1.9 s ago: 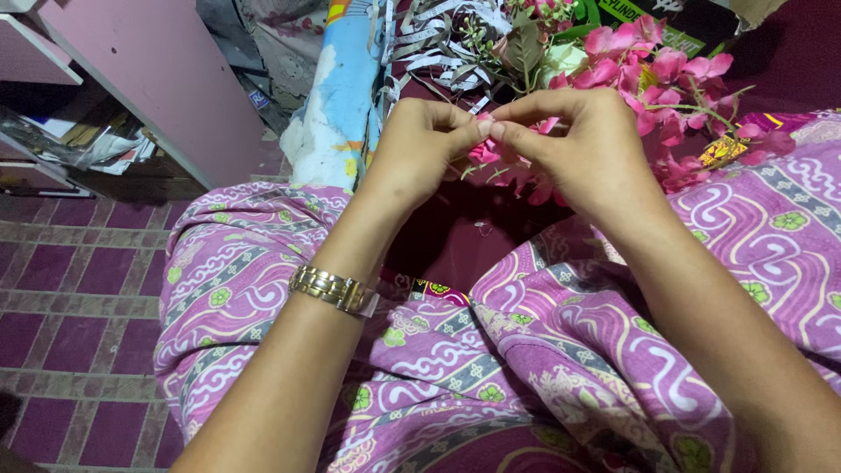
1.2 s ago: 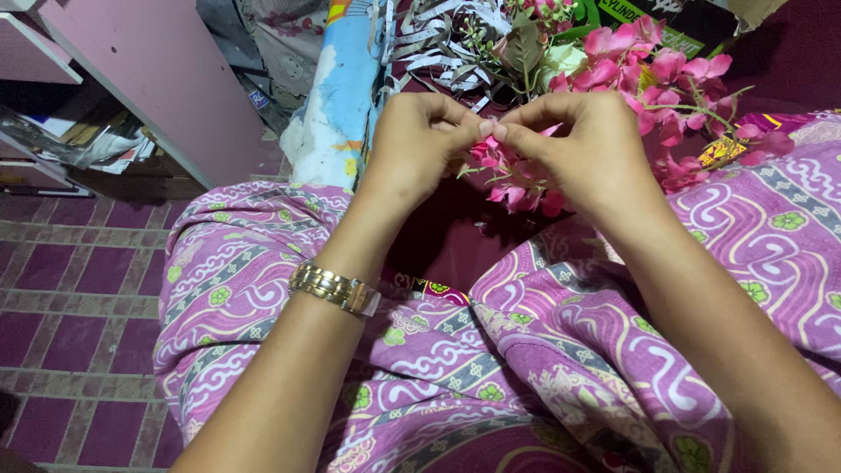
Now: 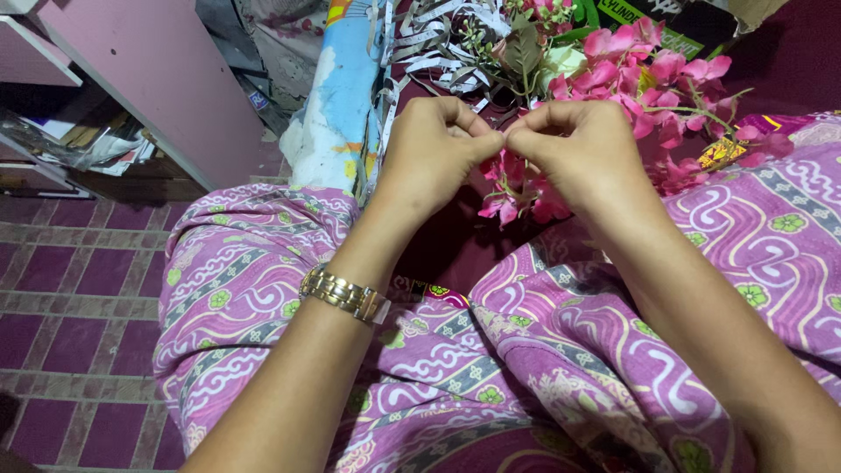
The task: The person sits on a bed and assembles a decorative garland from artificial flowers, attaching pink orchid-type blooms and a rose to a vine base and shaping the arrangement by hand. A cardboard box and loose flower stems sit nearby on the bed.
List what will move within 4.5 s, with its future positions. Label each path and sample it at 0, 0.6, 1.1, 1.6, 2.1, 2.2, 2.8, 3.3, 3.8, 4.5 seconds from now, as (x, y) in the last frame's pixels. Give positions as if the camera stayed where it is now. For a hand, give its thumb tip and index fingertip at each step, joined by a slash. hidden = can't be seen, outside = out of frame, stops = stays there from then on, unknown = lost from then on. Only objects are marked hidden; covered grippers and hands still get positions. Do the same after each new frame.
pink artificial flower garland: (552, 145) (539, 158) (537, 146) (521, 146) (549, 117) (550, 110) (538, 123) (530, 116) (537, 113) (523, 117)
left hand: (496, 140)/(481, 146) (471, 134)/(459, 140) (444, 120)/(447, 119) (414, 98)/(425, 103) (494, 142)/(502, 150) (487, 122)/(496, 151) (445, 104)/(456, 129) (439, 88)/(451, 113) (504, 130)/(502, 121) (456, 110)/(451, 125)
right hand: (516, 137)/(512, 142) (545, 114)/(544, 128) (493, 168)/(485, 126) (478, 177)/(480, 114) (514, 131)/(514, 127) (510, 142)/(506, 133) (513, 161)/(519, 147) (525, 123)/(531, 128) (528, 125)/(540, 125) (532, 116)/(537, 115)

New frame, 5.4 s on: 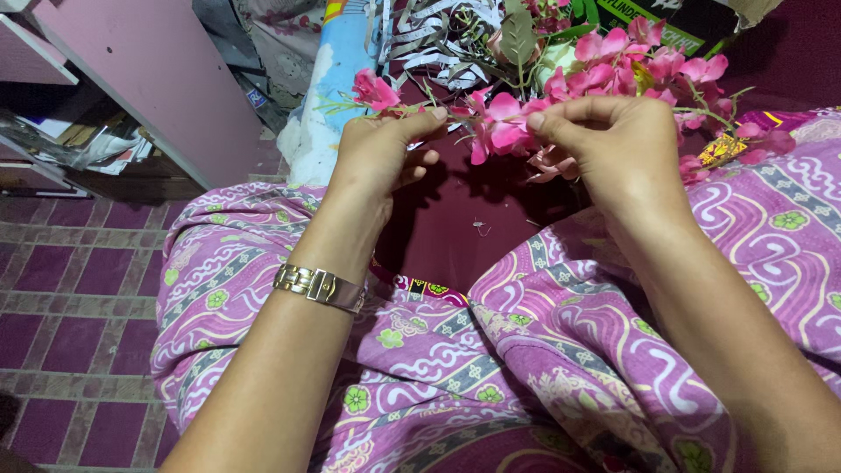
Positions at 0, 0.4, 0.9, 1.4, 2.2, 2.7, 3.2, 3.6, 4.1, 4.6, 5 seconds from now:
pink artificial flower garland: (526, 118) (518, 122) (526, 105) (526, 107) (507, 143) (538, 114) (538, 100) (537, 120) (527, 100) (498, 116) (494, 119)
left hand: (439, 115)/(438, 124) (459, 102)/(485, 182) (474, 126)/(472, 145) (458, 124)/(465, 136) (465, 165)/(469, 172) (469, 151)/(478, 172) (411, 91)/(417, 93) (394, 100)/(395, 115) (481, 74)/(506, 110) (415, 99)/(438, 98) (376, 98)/(391, 102)
right hand: (537, 120)/(539, 122) (519, 128)/(516, 127) (502, 146)/(501, 146) (517, 154)/(519, 152) (515, 70)/(526, 87) (490, 168)/(464, 118) (505, 145)/(495, 115) (529, 148)/(519, 90) (529, 105)/(510, 71) (533, 133)/(515, 103) (545, 131)/(541, 106)

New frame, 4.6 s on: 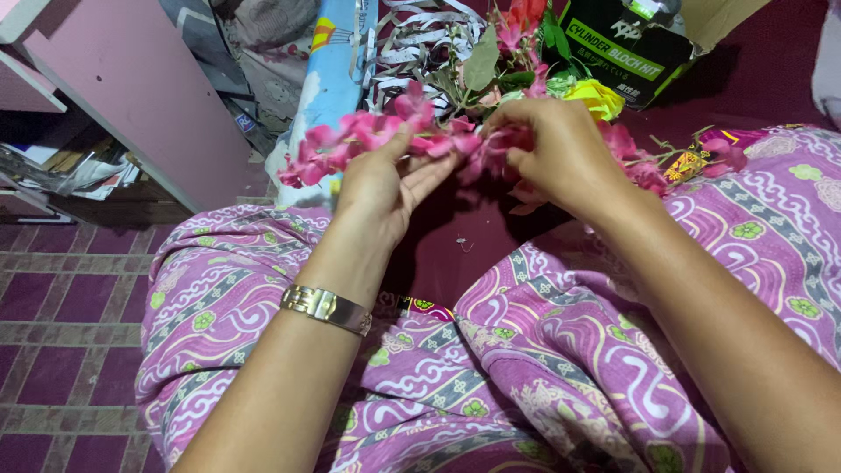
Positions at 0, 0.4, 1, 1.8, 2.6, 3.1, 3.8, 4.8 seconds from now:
pink artificial flower garland: (480, 142) (476, 144) (479, 148) (483, 152) (483, 92) (472, 78) (470, 81) (455, 93)
peach rose sprig with leaves: (480, 76) (480, 76) (480, 76) (480, 76) (445, 116) (446, 103) (453, 109) hidden
left hand: (401, 126)/(423, 125) (364, 124)/(379, 128) (422, 176)/(417, 191) (442, 154)/(444, 149) (381, 103)/(371, 105) (364, 102)/(351, 105) (411, 109)/(372, 137) (442, 49)/(438, 65)
right hand: (513, 159)/(495, 130) (524, 156)/(519, 133) (503, 126)/(516, 78) (522, 174)/(511, 157) (562, 109)/(532, 98) (594, 92)/(571, 84) (524, 83)/(551, 37) (474, 110)/(459, 92)

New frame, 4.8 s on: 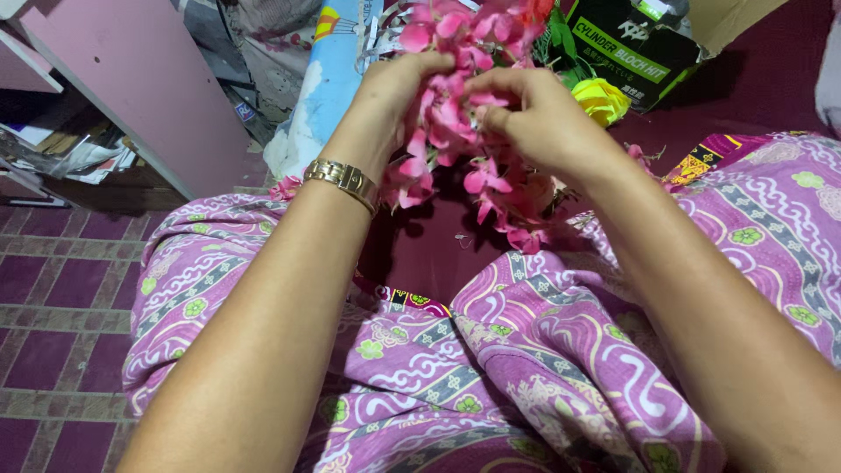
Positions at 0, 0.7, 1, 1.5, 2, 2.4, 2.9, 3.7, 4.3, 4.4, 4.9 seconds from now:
pink artificial flower garland: (460, 99) (445, 54) (390, 57) (462, 59) (503, 124) (504, 161) (509, 156) (513, 162) (514, 162) (514, 162) (508, 168)
peach rose sprig with leaves: hidden hidden hidden (339, 139) (340, 160) stops
left hand: (449, 55)/(445, 71) (353, 35)/(351, 49) (305, 47)/(318, 50) (452, 89)/(445, 87) (499, 179)/(465, 142) (459, 61)/(468, 72) (477, 68)/(488, 66) (499, 76)/(502, 81) (484, 75)/(495, 83) (476, 77)/(485, 85) (457, 70)/(469, 76)
right hand: (479, 116)/(465, 98) (565, 78)/(553, 83) (635, 48)/(624, 53) (521, 42)/(494, 69) (533, 74)/(531, 85) (506, 105)/(506, 104) (563, 76)/(527, 80) (542, 75)/(537, 84) (549, 71)/(540, 78) (554, 72)/(535, 80) (522, 112)/(514, 92)

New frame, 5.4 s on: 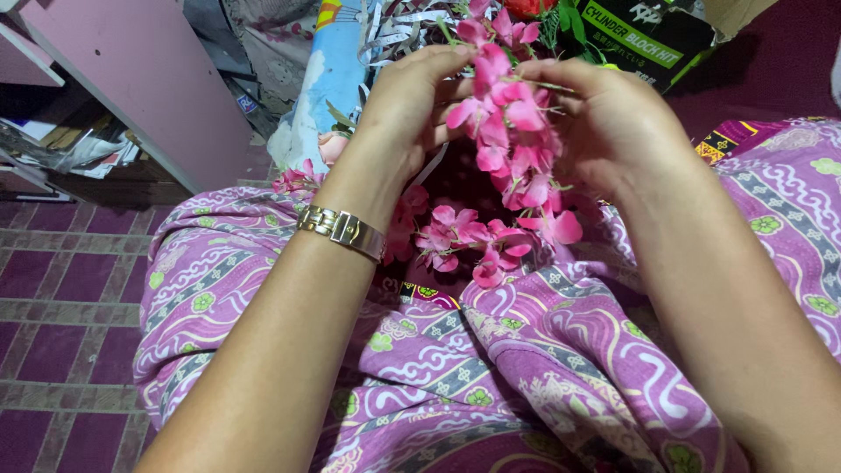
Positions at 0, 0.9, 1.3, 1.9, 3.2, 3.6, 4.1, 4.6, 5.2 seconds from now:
pink artificial flower garland: (518, 155) (508, 177) (505, 157) (545, 156) (522, 176) (522, 169) (527, 179) stops
left hand: (461, 52)/(477, 53) (446, 96)/(439, 122) (480, 100)/(486, 126) (510, 107)/(525, 122) (505, 118)/(513, 138) (486, 111)/(497, 121) (496, 107)/(503, 112) (492, 113)/(502, 121) (494, 116)/(507, 123)
right hand: (547, 68)/(528, 78) (524, 116)/(518, 109) (567, 78)/(564, 72) (596, 83)/(589, 78) (530, 115)/(527, 125) (547, 104)/(537, 104) (528, 120)/(522, 112) (557, 105)/(547, 107) (549, 123)/(539, 129)

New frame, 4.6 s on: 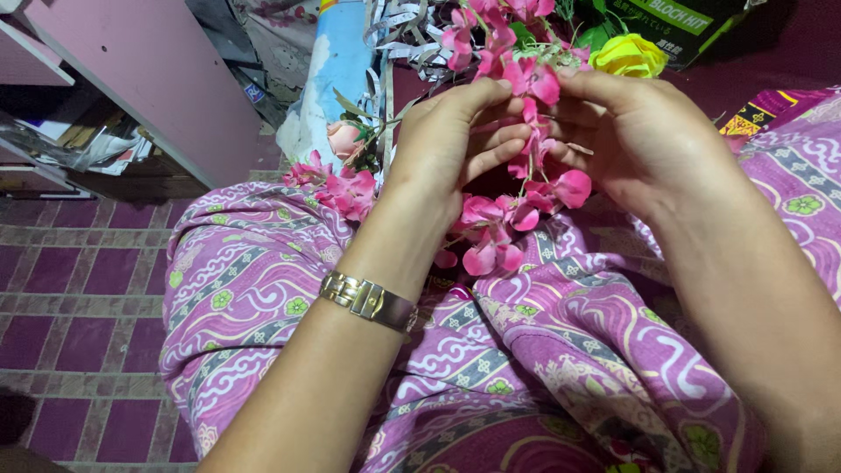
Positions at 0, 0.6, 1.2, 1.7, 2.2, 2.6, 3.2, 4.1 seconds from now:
pink artificial flower garland: (532, 151) (532, 153) (534, 163) (537, 161) (544, 175) (534, 167) (531, 168) (526, 149)
left hand: (498, 85)/(509, 94) (500, 88)/(514, 96) (518, 92)/(519, 95) (514, 112)/(520, 100) (542, 132)/(506, 123) (517, 108)/(506, 115) (504, 97)/(499, 112) (503, 80)/(516, 82)
right hand: (568, 73)/(557, 76) (559, 93)/(549, 100) (548, 99)/(538, 110) (549, 99)/(542, 111) (549, 106)/(543, 119) (547, 105)/(542, 116) (536, 105)/(532, 111) (550, 77)/(521, 80)

